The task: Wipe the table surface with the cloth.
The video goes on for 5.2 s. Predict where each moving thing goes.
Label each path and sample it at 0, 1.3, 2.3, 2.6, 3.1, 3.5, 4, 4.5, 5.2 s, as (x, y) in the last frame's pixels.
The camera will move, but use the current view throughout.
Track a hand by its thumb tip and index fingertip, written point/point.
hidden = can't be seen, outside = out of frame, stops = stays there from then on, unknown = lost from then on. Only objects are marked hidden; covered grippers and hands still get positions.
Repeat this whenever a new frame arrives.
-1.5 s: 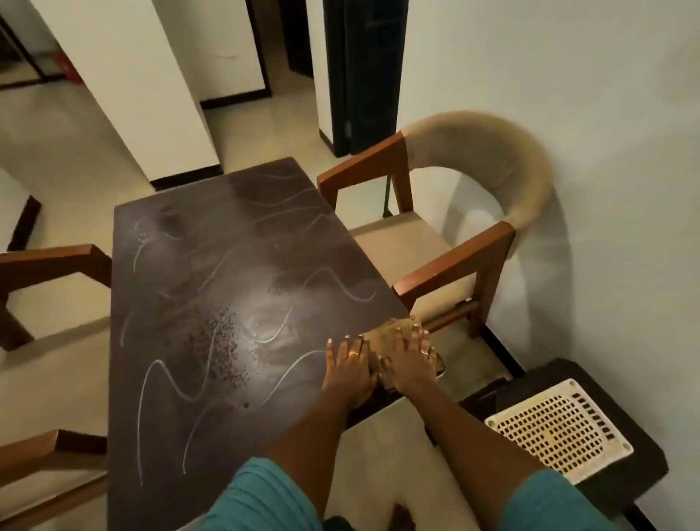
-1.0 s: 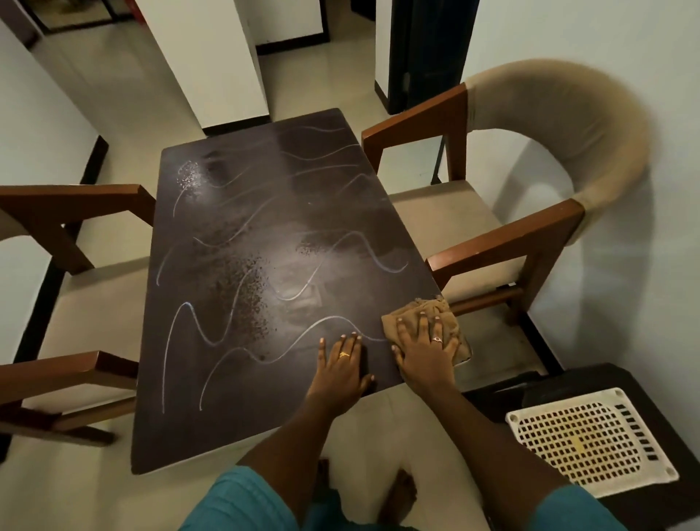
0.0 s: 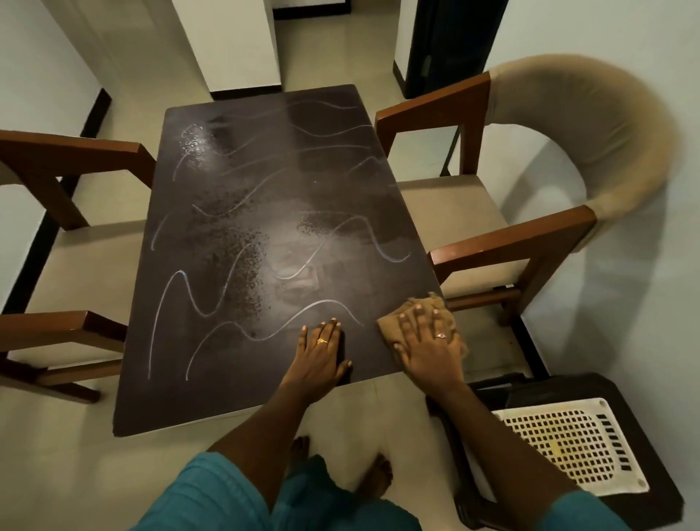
tan cleaning cloth: (422, 326) (406, 302) (323, 320) (350, 333) (330, 319) (319, 336) (382, 328) (217, 340) (238, 332)
left hand: (354, 355)/(337, 317) (313, 363)/(297, 328) (232, 387)/(227, 353) (227, 384)/(223, 351) (217, 386)/(201, 356) (215, 385)/(197, 356) (192, 391)/(178, 361) (138, 406)/(125, 379) (110, 418)/(102, 385)
right hand: (397, 346)/(405, 324) (379, 305)/(387, 281) (292, 326)/(302, 302) (324, 349)/(337, 338) (299, 325)/(311, 302) (296, 365)/(306, 352) (353, 326)/(371, 307) (183, 367)/(200, 345) (208, 346)/(225, 323)

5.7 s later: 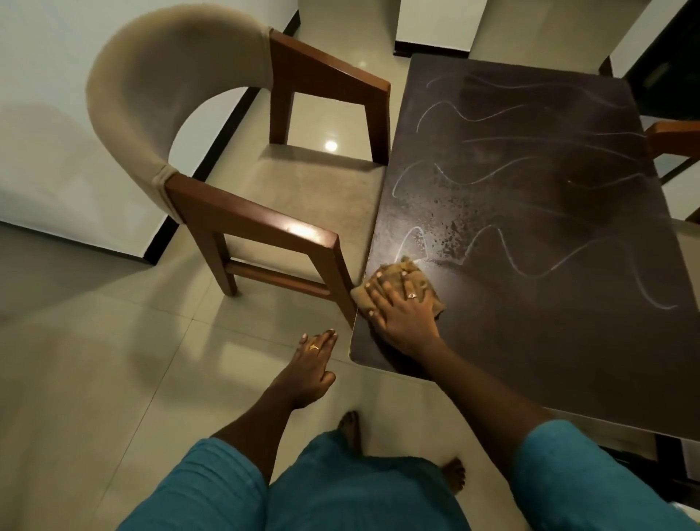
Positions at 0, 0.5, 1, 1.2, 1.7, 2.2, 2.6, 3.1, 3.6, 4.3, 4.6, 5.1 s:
tan cleaning cloth: (397, 291) (404, 326) (388, 293) (398, 242) (453, 224) (400, 199) (466, 189) (412, 184) (432, 174) (441, 175) (477, 194) (401, 229)
left hand: (333, 369)/(333, 329) (341, 337)/(335, 303) (343, 311)/(335, 284) (353, 295)/(349, 270) (364, 259)/(358, 243) (368, 255)/(361, 239) (375, 252)/(369, 237) (370, 253)/(362, 234) (375, 254)/(368, 236) (377, 256)/(368, 237) (379, 258)/(368, 238) (373, 256)/(364, 247)
right hand: (370, 311)/(370, 291) (399, 349)/(389, 331) (370, 315)/(357, 296) (380, 257)/(372, 242) (430, 225)/(437, 210) (379, 207)/(377, 191) (443, 186)/(452, 173) (390, 180)/(392, 166) (409, 170)/(414, 158) (421, 171)/(426, 159) (451, 186)/(462, 176) (379, 240)/(377, 222)

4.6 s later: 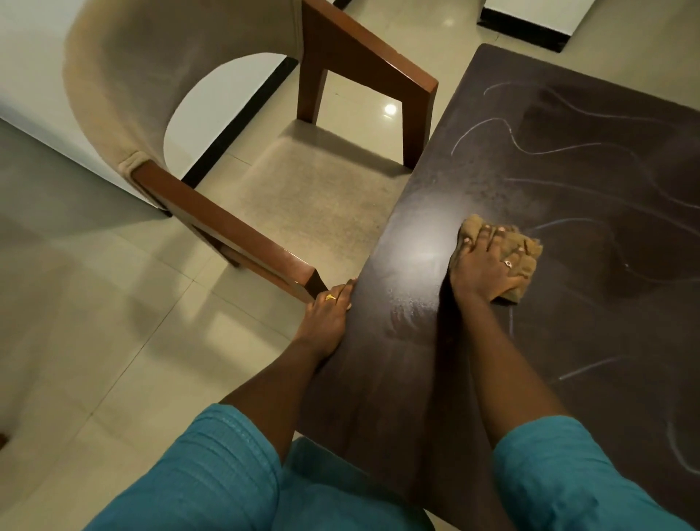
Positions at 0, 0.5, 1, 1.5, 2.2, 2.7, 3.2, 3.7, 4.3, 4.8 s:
tan cleaning cloth: (498, 257) (390, 281) (512, 327) (384, 326) (521, 416) (373, 386) (532, 456) outside (425, 435) outside
left hand: (356, 309)/(352, 278) (350, 304)/(346, 287) (354, 306)/(349, 285) (335, 318)/(337, 295) (364, 359)/(367, 333) (322, 369)/(323, 341) (409, 388)/(412, 363) (447, 409)/(452, 381) (390, 388)/(393, 363) (488, 395)/(488, 370)
right hand: (468, 240)/(488, 228) (359, 290)/(366, 264) (480, 312)/(504, 297) (350, 334)/(359, 308) (492, 391)/(521, 376) (325, 401)/(340, 367) (498, 452)/(507, 426) outside (371, 452)/(386, 419) (663, 523)/(696, 506)

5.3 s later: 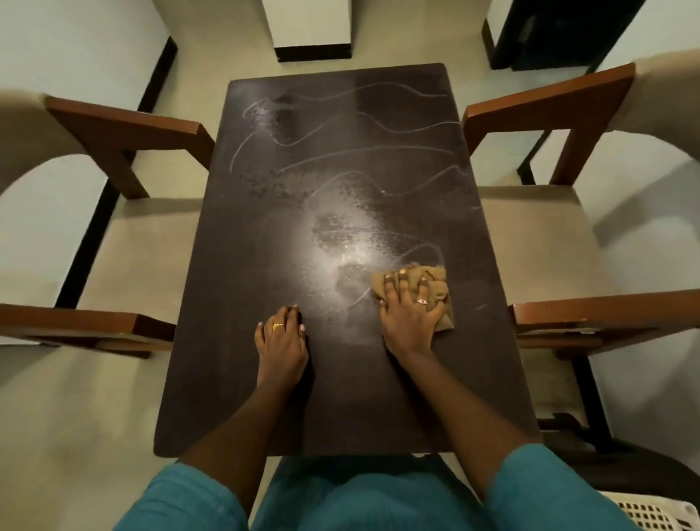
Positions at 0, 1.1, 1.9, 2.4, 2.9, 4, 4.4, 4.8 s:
tan cleaning cloth: (413, 296) (461, 299) (404, 268) (428, 242) (298, 255) (369, 271) (437, 217) (451, 166)
left hand: (298, 326)/(294, 307) (301, 305)/(299, 285) (286, 305)/(283, 289) (273, 305)/(270, 289) (252, 300)/(250, 285) (298, 285)/(294, 269) (311, 265)/(305, 248) (315, 265)/(312, 255)
right hand: (379, 311)/(383, 302) (430, 301)/(442, 276) (381, 275)/(390, 256) (394, 239)/(412, 225) (275, 278)/(273, 253) (340, 296)/(355, 287) (409, 225)/(423, 201) (427, 168)/(438, 151)

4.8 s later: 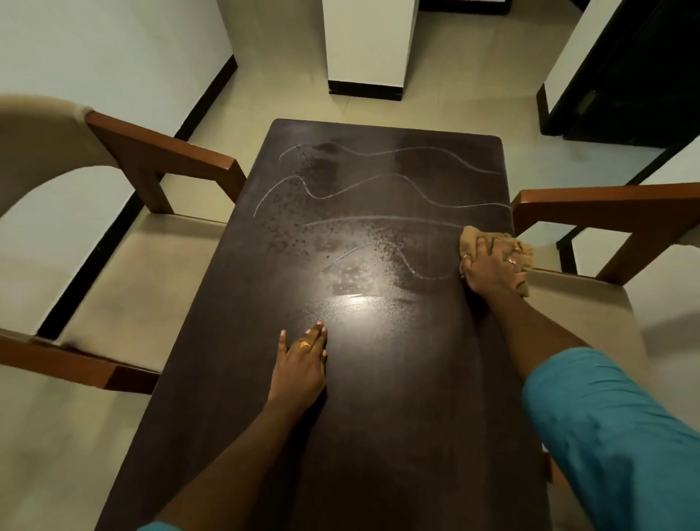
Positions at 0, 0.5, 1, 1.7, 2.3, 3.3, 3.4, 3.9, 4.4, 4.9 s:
tan cleaning cloth: (495, 258) (503, 326) (389, 277) (382, 278) (358, 246) (372, 229) (363, 227) (240, 234) (293, 152) (254, 171)
left hand: (322, 351)/(321, 330) (320, 343)/(325, 319) (214, 310)/(212, 291) (204, 296)/(202, 280) (199, 292)/(205, 278) (218, 240)/(217, 234) (217, 246)/(217, 248) (196, 234)/(193, 234) (240, 204)/(235, 194) (242, 206)/(236, 190)
right hand: (467, 256)/(483, 237) (468, 325)/(493, 307) (351, 275)/(373, 261) (357, 289)/(374, 274) (322, 242)/(350, 230) (348, 229)/(370, 219) (336, 226)/(358, 215) (234, 256)/(232, 241) (278, 159)/(288, 146) (252, 187)/(258, 176)

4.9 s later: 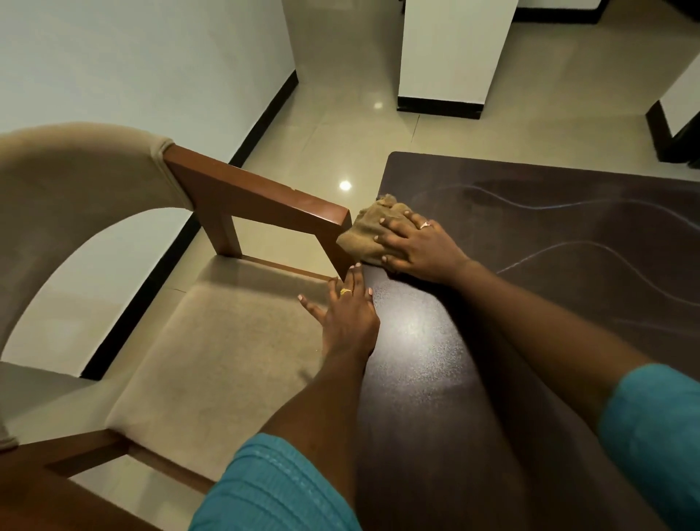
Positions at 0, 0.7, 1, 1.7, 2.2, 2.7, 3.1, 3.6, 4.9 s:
tan cleaning cloth: (380, 232) (534, 181) (470, 180) (560, 225) (420, 244) (619, 284) (572, 301) (569, 308) outside
left hand: (367, 287)/(355, 260) (367, 286)/(357, 257) (367, 285)/(357, 257) (368, 286)/(358, 261) (367, 287)/(356, 262) (382, 295)/(382, 271) (385, 295)/(383, 271) (466, 303)/(427, 275) (597, 294)/(566, 274)
right hand: (382, 259)/(379, 236) (508, 183)/(530, 172) (435, 186)/(455, 175) (533, 234)/(551, 217) (399, 265)/(404, 241) (586, 299)/(608, 277) (518, 312)/(538, 298) (554, 346)/(551, 311) outside

